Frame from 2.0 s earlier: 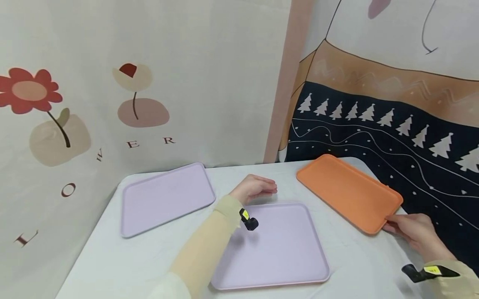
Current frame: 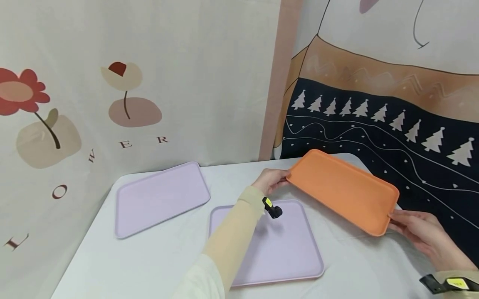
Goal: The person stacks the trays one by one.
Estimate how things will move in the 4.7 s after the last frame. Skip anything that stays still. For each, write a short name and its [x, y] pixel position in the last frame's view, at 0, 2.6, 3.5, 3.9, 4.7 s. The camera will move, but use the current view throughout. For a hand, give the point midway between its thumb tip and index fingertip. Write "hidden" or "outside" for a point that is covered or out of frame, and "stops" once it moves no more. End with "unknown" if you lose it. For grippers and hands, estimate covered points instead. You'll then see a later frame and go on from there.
orange tray: [342, 191] [290, 190] [274, 196] [267, 206] [263, 227]
left hand: [285, 173] [231, 187] [212, 201] [203, 213] [201, 236]
right hand: [381, 214] [334, 196] [316, 198] [308, 205] [307, 225]

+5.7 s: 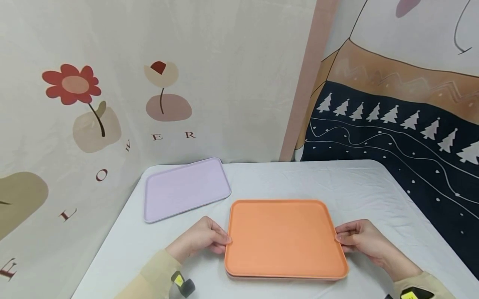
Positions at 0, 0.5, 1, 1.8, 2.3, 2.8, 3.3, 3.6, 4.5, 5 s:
right hand: [329, 239] [328, 238] [327, 237] [328, 237] [329, 237] [336, 223] [331, 207] [327, 199] [298, 180] [278, 178]

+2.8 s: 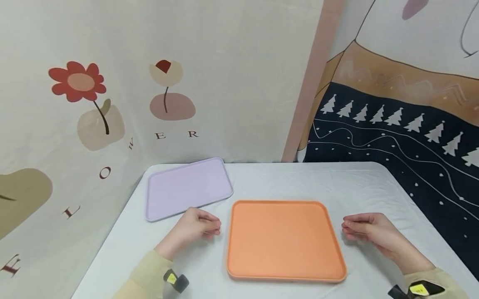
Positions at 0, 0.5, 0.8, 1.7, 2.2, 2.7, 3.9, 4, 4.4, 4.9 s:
left hand: [213, 225] [194, 210] [184, 206] [148, 200] [135, 203] stops
right hand: [339, 225] [334, 208] [329, 201] [301, 181] [281, 178] [262, 181] [235, 183] [234, 184] [231, 185] [227, 185]

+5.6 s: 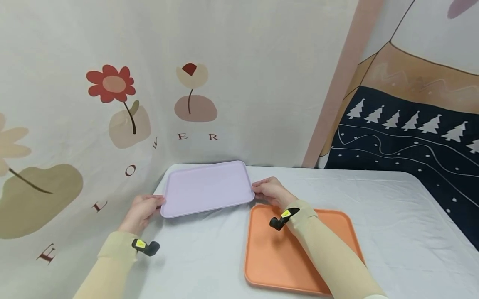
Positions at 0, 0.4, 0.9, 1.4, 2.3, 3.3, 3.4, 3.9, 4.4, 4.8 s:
lilac tray: [207, 189] [207, 185] [210, 182] [215, 178] [234, 177] [263, 187] [265, 189] [275, 197] [283, 206] [288, 212]
left hand: [156, 200] [155, 197] [157, 194] [160, 189] [177, 186] [203, 193] [205, 194] [214, 201] [222, 208] [227, 214]
right hand: [244, 188] [245, 185] [249, 182] [254, 178] [277, 180] [313, 200] [315, 202] [328, 213] [339, 224] [346, 232]

